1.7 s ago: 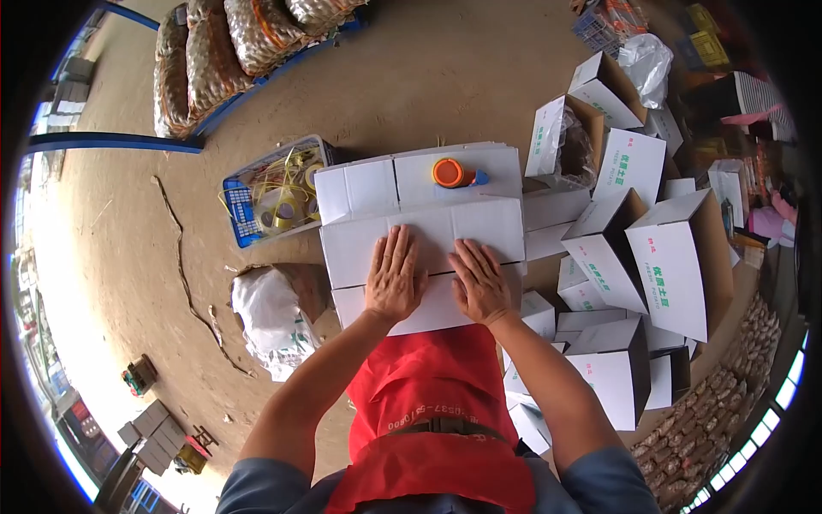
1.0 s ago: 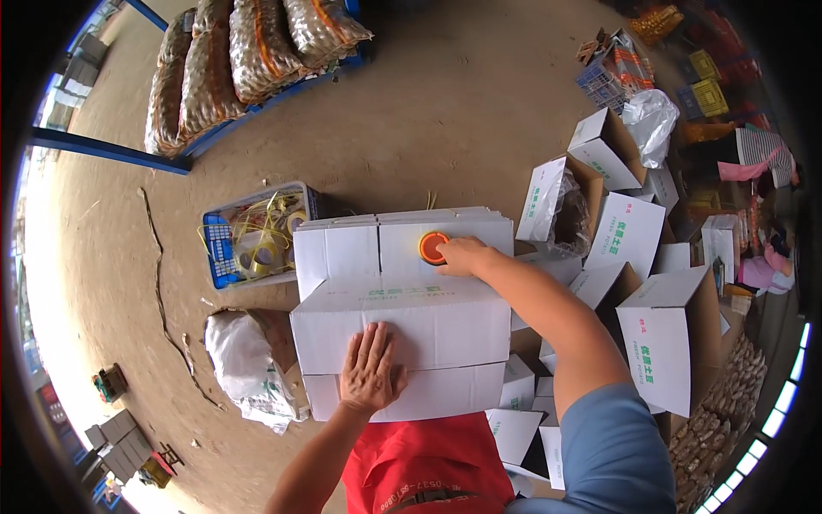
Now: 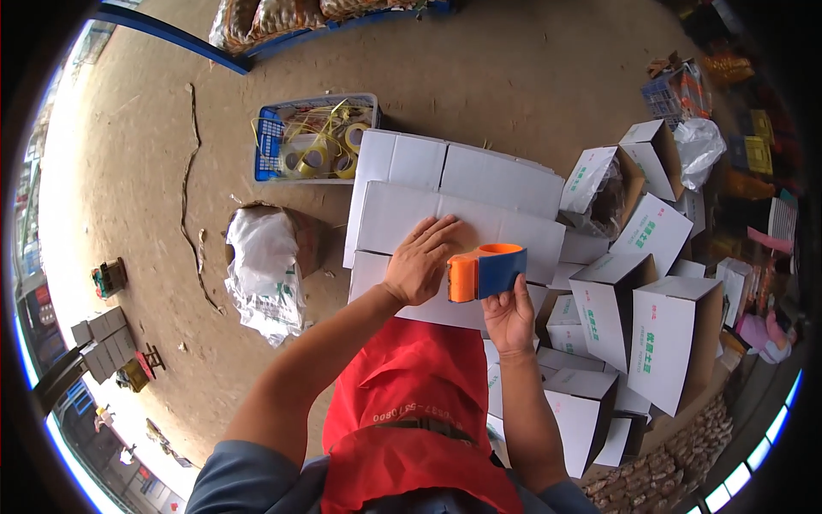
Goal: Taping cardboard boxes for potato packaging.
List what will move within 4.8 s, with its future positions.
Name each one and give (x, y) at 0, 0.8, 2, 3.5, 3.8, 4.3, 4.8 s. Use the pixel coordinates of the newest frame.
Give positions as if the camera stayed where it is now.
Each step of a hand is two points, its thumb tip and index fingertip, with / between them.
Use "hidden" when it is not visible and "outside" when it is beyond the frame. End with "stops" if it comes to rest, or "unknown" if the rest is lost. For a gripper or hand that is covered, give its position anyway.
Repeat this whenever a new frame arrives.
orange and blue tape dispenser: (487, 271) (493, 273) (498, 257) (450, 289) (451, 288) (438, 284) (447, 278)
left hand: (441, 264)/(456, 244) (491, 277)/(491, 228) (425, 255)/(431, 222) (420, 276)/(432, 285) (420, 275)/(429, 288) (386, 267)/(397, 279) (334, 242)/(344, 253)
right hand: (524, 274)/(511, 286) (525, 289)/(501, 295) (504, 271)/(499, 268) (461, 303)/(473, 283) (464, 302)/(479, 282) (459, 294)/(466, 277) (466, 289)/(451, 255)

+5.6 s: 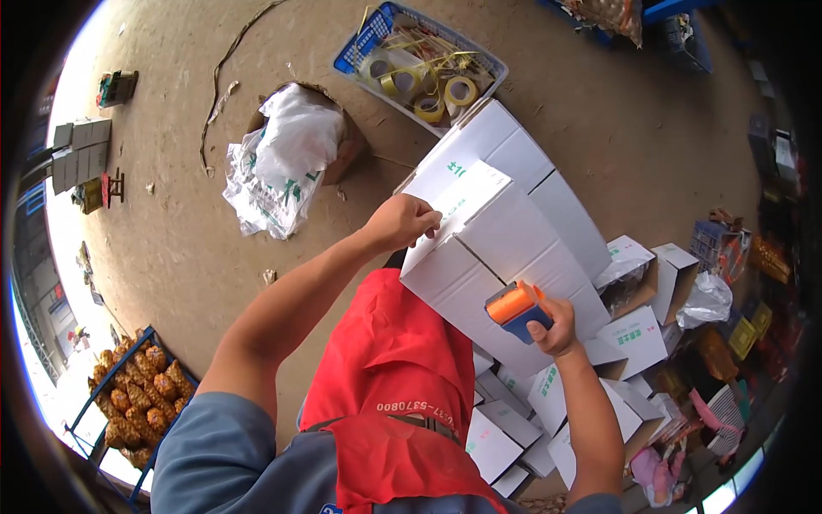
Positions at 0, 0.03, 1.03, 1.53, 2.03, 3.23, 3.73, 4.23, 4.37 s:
orange and blue tape dispenser: (519, 310) (519, 311) (510, 304) (548, 342) (547, 341) (573, 363) (559, 337) (559, 323) (554, 319)
white cardboard potato box: (501, 267) (501, 267) (511, 273) (507, 279) (509, 282) (489, 280) (492, 277) (497, 265) (498, 263)
left hand: (438, 215)/(431, 228) (441, 217)/(433, 229) (465, 282)/(486, 242) (455, 279)/(475, 239) (457, 278)/(479, 239) (481, 318)/(506, 285) (484, 316)/(514, 287) (489, 318)/(524, 289) (493, 327)/(527, 295)
right hand: (527, 323)/(522, 283) (527, 324)/(522, 283) (520, 321)/(526, 301) (552, 356)/(561, 339) (548, 351)/(555, 341) (574, 376)/(579, 364) (558, 341)/(564, 345) (557, 325)/(557, 329) (554, 324)/(552, 329)

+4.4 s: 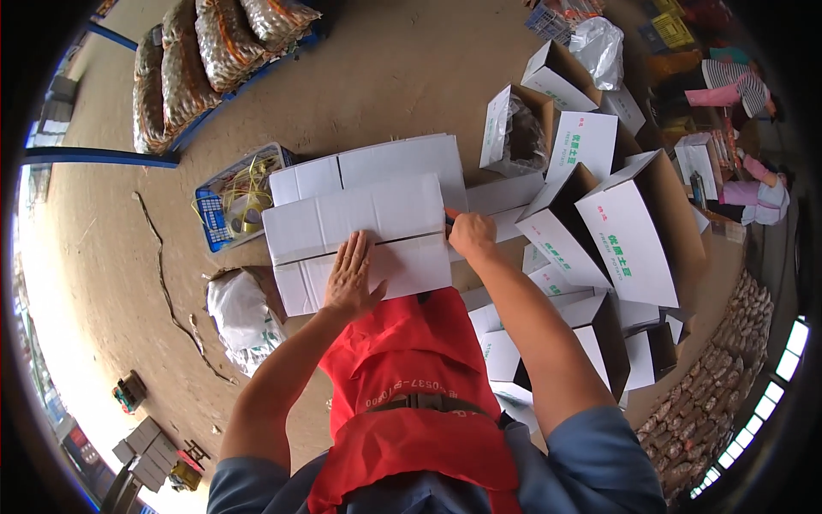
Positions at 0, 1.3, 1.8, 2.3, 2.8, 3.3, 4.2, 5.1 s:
orange and blue tape dispenser: (450, 222) (554, 304) (623, 382) (651, 418) (518, 394) (340, 407) (394, 401) (398, 412)
white cardboard potato box: (358, 244) (401, 232) (584, 313) (648, 350) stops
right hand: (452, 225)/(461, 228) (529, 311)/(520, 318) (650, 419)/(647, 403) (634, 411)/(640, 401) (530, 398)/(517, 379) (372, 406)/(357, 398) (410, 410)/(387, 377) (420, 417)/(396, 388)

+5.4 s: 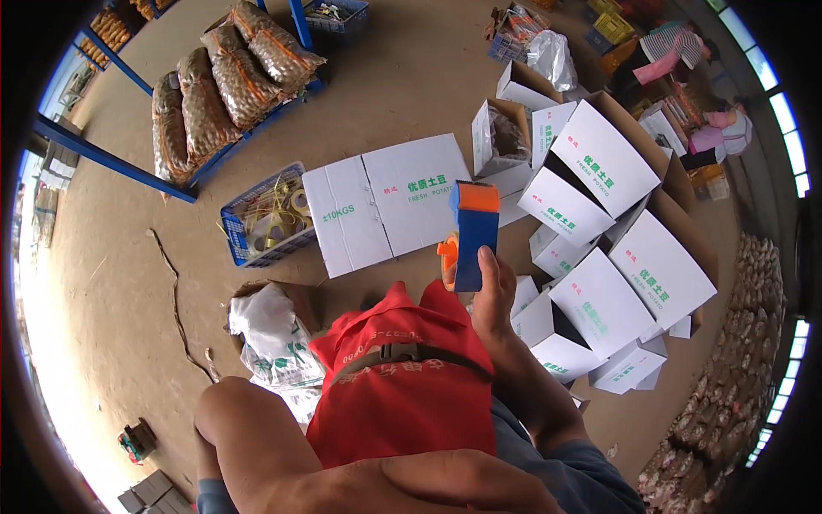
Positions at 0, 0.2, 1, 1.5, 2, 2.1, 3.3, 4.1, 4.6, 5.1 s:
orange and blue tape dispenser: (471, 234) (474, 238) (480, 217) (506, 238) (527, 288) (526, 289) (412, 155) stops
white cardboard potato box: (388, 203) (388, 203) (388, 203) (388, 203) (388, 206) (387, 211) (381, 194) (367, 160) (372, 187) (372, 181)
right hand: (489, 247)/(459, 244) (488, 252)/(460, 249) (506, 220)/(484, 237) (526, 243)/(511, 253) (550, 295)/(543, 302) (550, 302)/(533, 307) (419, 188)/(418, 186) (438, 173)/(431, 166) (442, 175)/(442, 163) (394, 145)/(406, 141)

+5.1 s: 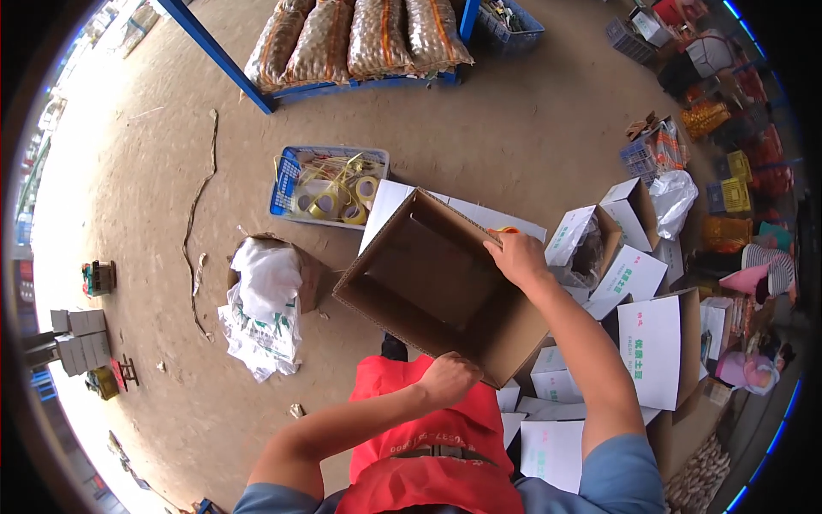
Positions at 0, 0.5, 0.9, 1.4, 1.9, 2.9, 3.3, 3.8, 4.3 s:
white cardboard potato box: (443, 285) (447, 293) (455, 291) (454, 295) (451, 305) (451, 295) (444, 289) (455, 287) (457, 286)
left hand: (467, 387)/(472, 381) (506, 385)/(509, 376) (406, 299)/(389, 256) (405, 302)/(422, 279) (410, 303)/(424, 282) (449, 305)/(467, 296) (441, 347)/(443, 337) (447, 291)/(452, 259) (452, 289)/(457, 260)
right hand: (489, 243)/(502, 244) (476, 243)/(483, 235) (470, 236)/(485, 235) (495, 229)/(498, 224) (464, 325)/(484, 306) (474, 277)/(494, 256) (445, 298)/(467, 277) (456, 309)/(476, 284) (479, 309)/(485, 290)

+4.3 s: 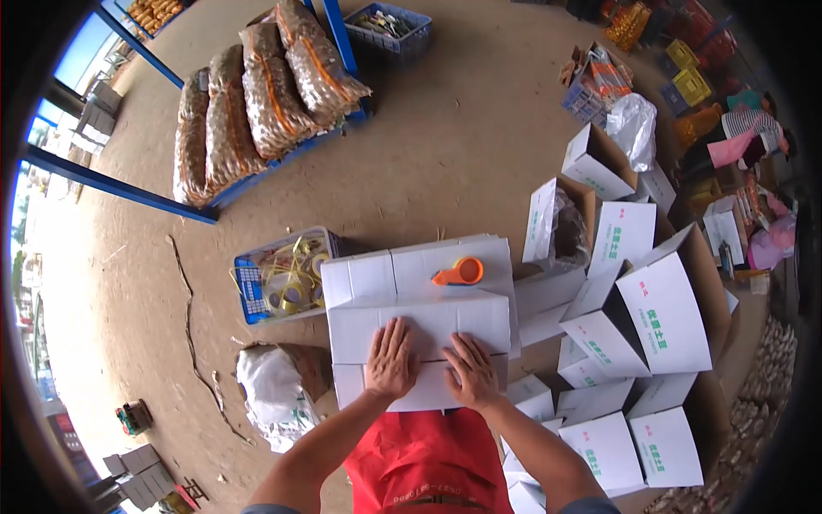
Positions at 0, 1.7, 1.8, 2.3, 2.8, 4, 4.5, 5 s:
orange and blue tape dispenser: (460, 272) (434, 355) (434, 365) (439, 368) (436, 375) (414, 377) (416, 375) (424, 372)
white cardboard potato box: (420, 353) (411, 357) (411, 355) (405, 357) stops
left hand: (416, 358)/(408, 330) (412, 359)/(411, 339) (414, 360)/(413, 343) (414, 393)/(406, 358) (422, 378)/(422, 359) (318, 368)/(335, 372) (339, 360)/(352, 365) (336, 367)/(342, 360)
right hand: (449, 369)/(447, 350) (458, 347)/(454, 363) (452, 361)/(458, 362) (454, 369)/(455, 363) (453, 379)/(454, 366) (426, 381)/(440, 366) (420, 375)/(439, 365) (427, 372)/(443, 361)

